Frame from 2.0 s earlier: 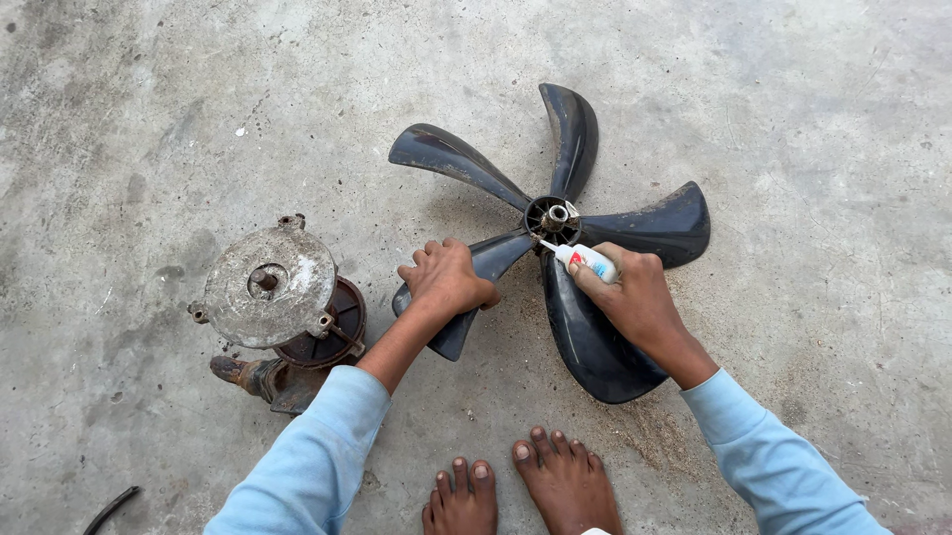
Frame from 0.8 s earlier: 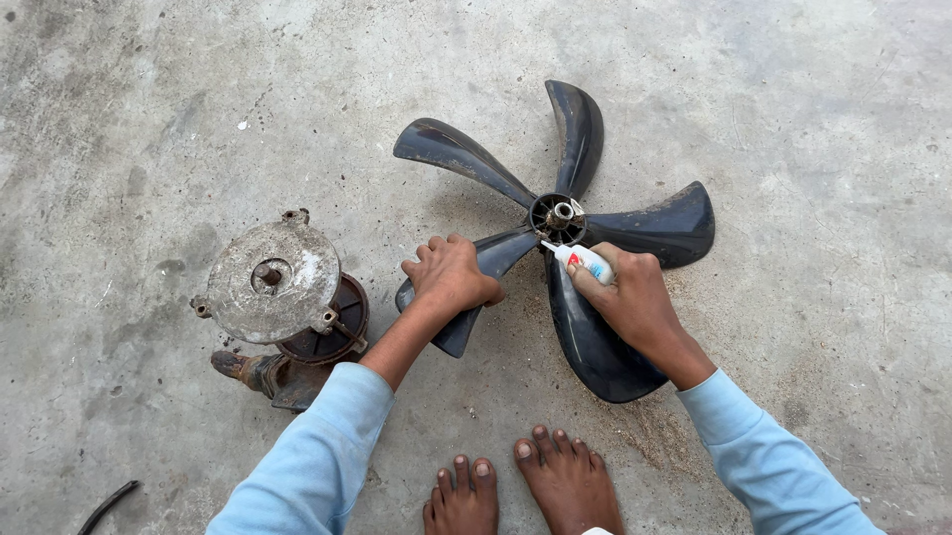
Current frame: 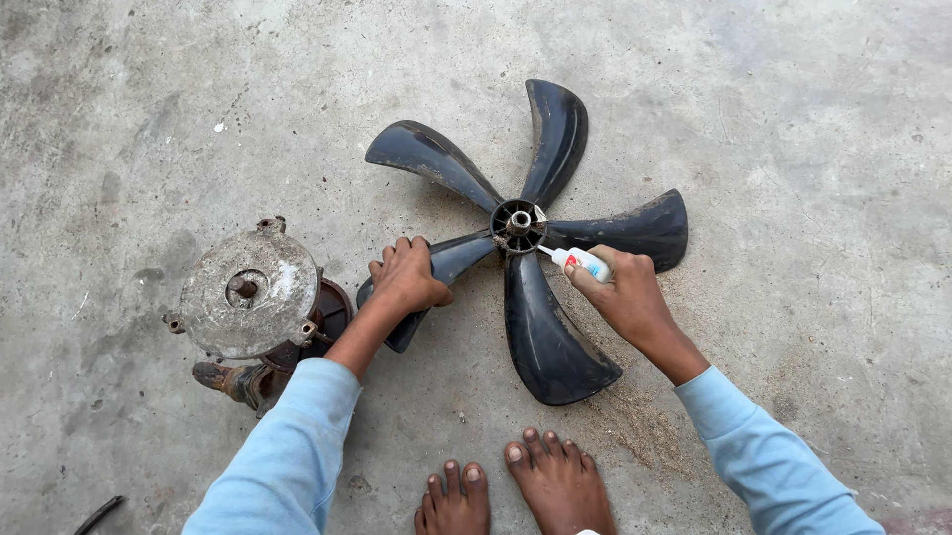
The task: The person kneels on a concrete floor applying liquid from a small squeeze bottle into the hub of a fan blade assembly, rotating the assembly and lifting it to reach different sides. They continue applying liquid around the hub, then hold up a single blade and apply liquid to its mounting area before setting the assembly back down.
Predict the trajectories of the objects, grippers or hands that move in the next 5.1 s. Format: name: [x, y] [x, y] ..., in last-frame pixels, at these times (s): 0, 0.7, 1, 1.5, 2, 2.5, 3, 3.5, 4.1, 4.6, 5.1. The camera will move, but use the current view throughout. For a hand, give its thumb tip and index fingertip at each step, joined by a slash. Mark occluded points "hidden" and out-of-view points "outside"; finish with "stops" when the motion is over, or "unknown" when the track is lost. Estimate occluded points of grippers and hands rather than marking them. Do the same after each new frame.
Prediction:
small white squeeze bottle: [582, 263] [574, 265] [573, 266] [573, 265] [576, 261] [560, 232] [545, 221] [545, 219] [542, 220] [535, 218] [535, 218]
right hand: [571, 269]/[579, 261] [565, 271]/[572, 266] [560, 270]/[569, 265] [562, 269]/[570, 265] [563, 265]/[571, 261] [548, 240]/[552, 239] [537, 225]/[546, 232] [537, 223]/[546, 227] [531, 228]/[541, 233] [523, 228]/[539, 233] [522, 229]/[535, 233]

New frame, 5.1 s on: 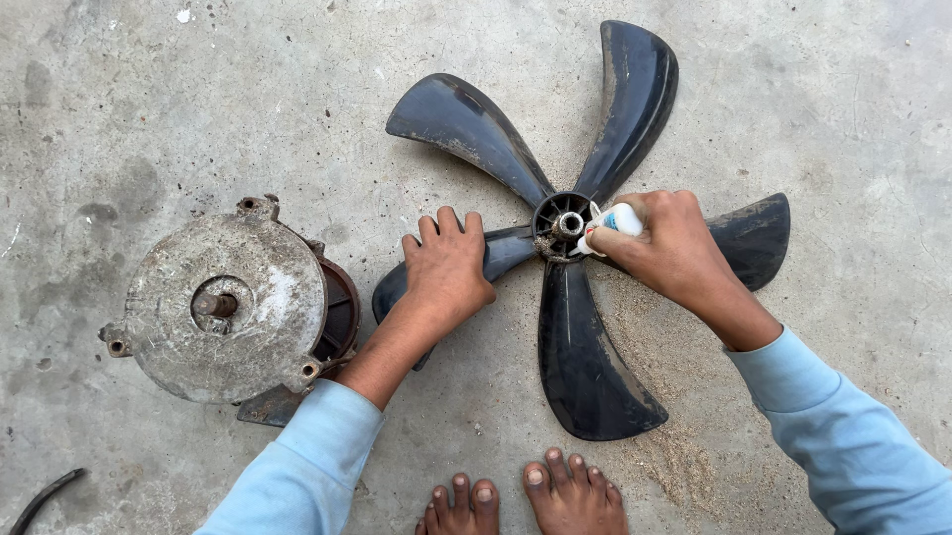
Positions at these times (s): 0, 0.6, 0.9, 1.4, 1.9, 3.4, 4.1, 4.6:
black five-blade fan assembly: [565, 226] [564, 225] [564, 226] [566, 226] [568, 227] [665, 146] [733, 2] [666, 46]
small white squeeze bottle: [614, 224] [604, 225] [604, 226] [631, 234] [648, 240] [798, 306] [775, 255] [775, 262]
left hand: [481, 300]/[470, 236] [480, 298]/[469, 238] [479, 296]/[469, 236] [480, 299]/[469, 237] [484, 297]/[468, 236] [533, 205]/[526, 203] [614, 117]/[580, 100] [556, 169]/[538, 145]
right hand: [596, 238]/[609, 243] [585, 233]/[600, 240] [586, 234]/[601, 242] [615, 237]/[621, 243] [632, 241]/[637, 245] [795, 309]/[789, 278] [764, 267]/[785, 244] [759, 283]/[809, 250]

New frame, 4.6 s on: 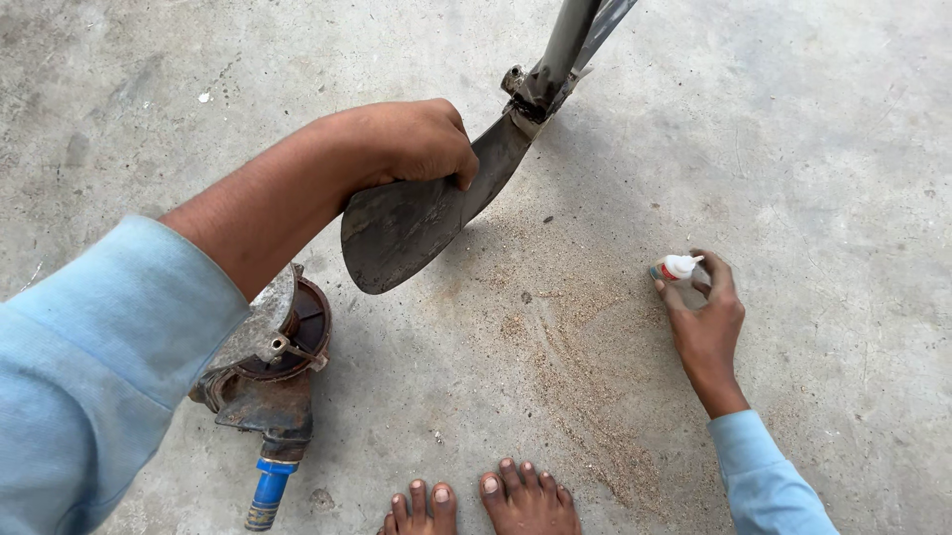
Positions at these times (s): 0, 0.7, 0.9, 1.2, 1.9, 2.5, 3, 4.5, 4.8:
black five-blade fan assembly: [533, 98] [506, 88] [491, 83] [484, 81] [502, 95] [505, 85] [504, 87] [534, 49] [531, 53]
left hand: [465, 181]/[458, 170] [447, 168]/[437, 161] [448, 162]/[438, 158] [447, 162]/[440, 152] [458, 165]/[446, 154] [464, 165]/[455, 157] [465, 171]/[464, 164] [449, 487]/[445, 469] [448, 508]/[445, 487]
right hand: [660, 285]/[696, 256] [561, 410]/[561, 361] [616, 443]/[582, 401] [618, 443]/[592, 414] [584, 473]/[592, 416] [672, 518]/[637, 480] [538, 204]/[530, 203] unknown

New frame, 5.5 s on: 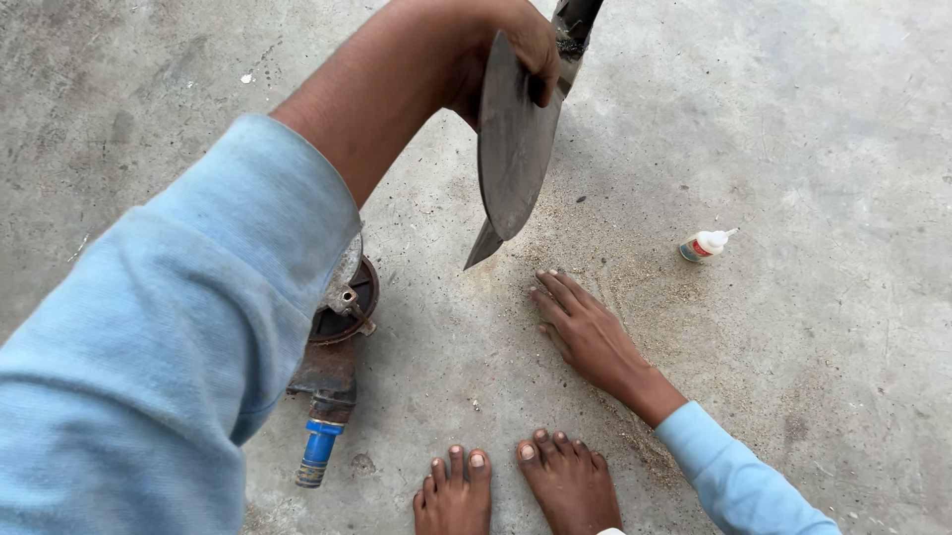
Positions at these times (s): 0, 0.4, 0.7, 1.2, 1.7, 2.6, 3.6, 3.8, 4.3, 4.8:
black five-blade fan assembly: [565, 51] [556, 68] [560, 80] [549, 78] [639, 144] [652, 154] [669, 75] [671, 67] [644, 81] [620, 82]
left hand: [484, 476]/[480, 453] [484, 477]/[480, 453] [484, 473]/[479, 453] [479, 492]/[477, 465] [585, 228]/[589, 204] [621, 207]/[626, 189] [640, 96]/[632, 91] [641, 92]/[631, 89] [625, 94]/[616, 93] [597, 109]/[580, 109]
right hand: [541, 327]/[535, 289] [575, 340]/[558, 322] [575, 283]/[572, 276] [609, 316]/[598, 272] [679, 509]/[697, 454] [668, 335]/[658, 316] [515, 467]/[518, 442] [517, 469]/[519, 444] [610, 410]/[620, 343] [675, 337]/[687, 327]

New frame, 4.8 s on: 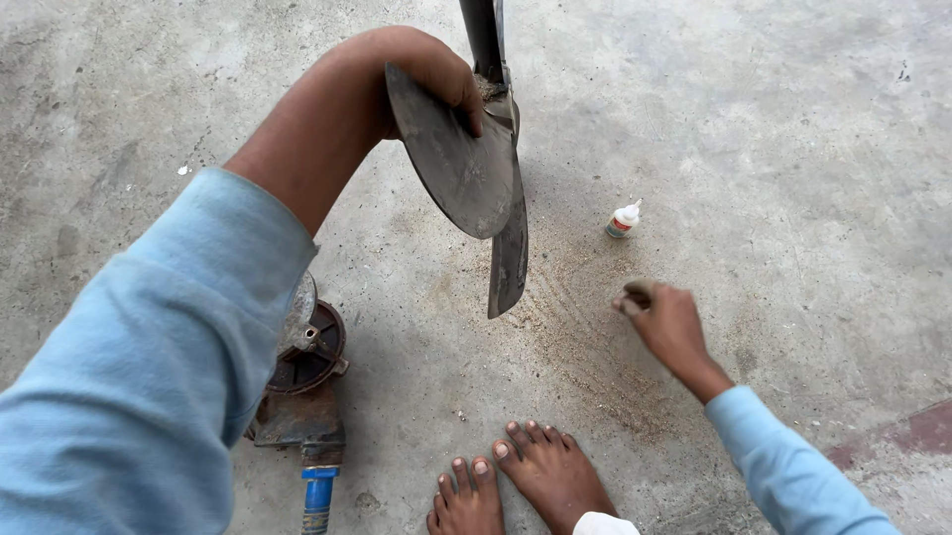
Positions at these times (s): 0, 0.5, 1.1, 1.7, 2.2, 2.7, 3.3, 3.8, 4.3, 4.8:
black five-blade fan assembly: [495, 101] [454, 101] [460, 123] [474, 117] [479, 112] [478, 116] [466, 126] [439, 147] [427, 164] [432, 193]
small white squeeze bottle: [623, 221] [623, 221] [609, 192] [535, 150] [534, 142] [544, 142] [549, 151] [522, 162] [552, 197] [626, 230]
left hand: [482, 125]/[472, 129] [434, 155]/[412, 128] [451, 182]/[441, 172] [465, 171]/[459, 156] [475, 169]/[469, 157] [474, 169]/[469, 159] [449, 180]/[438, 167] [398, 232]/[400, 223] [408, 253]/[407, 241] [443, 279]/[448, 271]
right hand: [617, 304]/[626, 294] [609, 252]/[643, 209] [602, 199]/[595, 186] [524, 162]/[536, 153] [525, 158]/[534, 143] [537, 157]/[550, 142] [541, 160]/[549, 145] [513, 170]/[517, 163] [550, 201]/[546, 198] [621, 238]/[628, 225]

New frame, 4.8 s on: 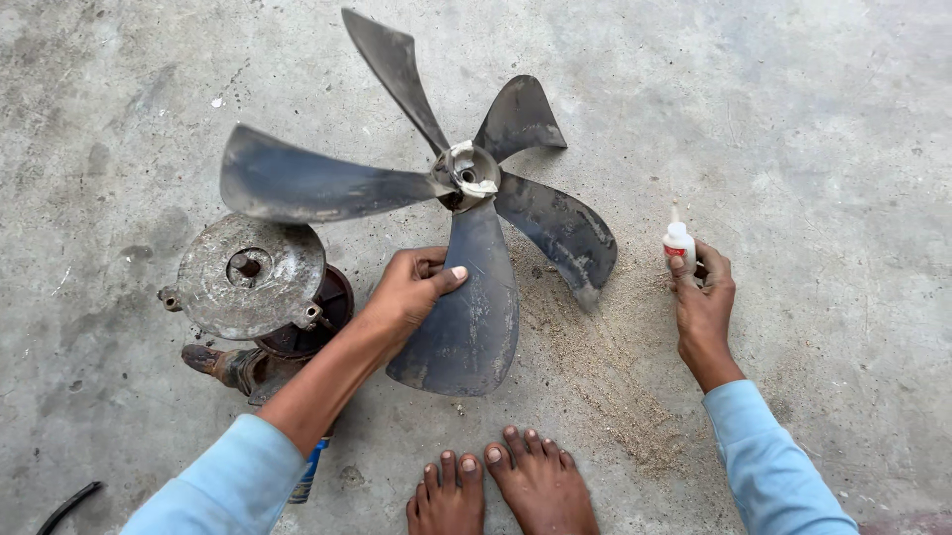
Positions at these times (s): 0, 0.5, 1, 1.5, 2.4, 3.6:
black five-blade fan assembly: [467, 175] [526, 179] [521, 126] [513, 160] stops
small white squeeze bottle: [678, 250] [698, 232] [693, 195] [696, 199] [686, 200] [686, 200]
left hand: [464, 274]/[471, 263] [502, 270]/[508, 262] [487, 213]/[485, 201] [495, 238]/[490, 227] [482, 231]/[468, 229] [400, 192]/[403, 197]
right hand: [670, 256]/[681, 242] [694, 241]/[700, 231] [686, 210]/[706, 199] [689, 214]/[708, 206] [682, 241]/[720, 222] [569, 186]/[576, 175]

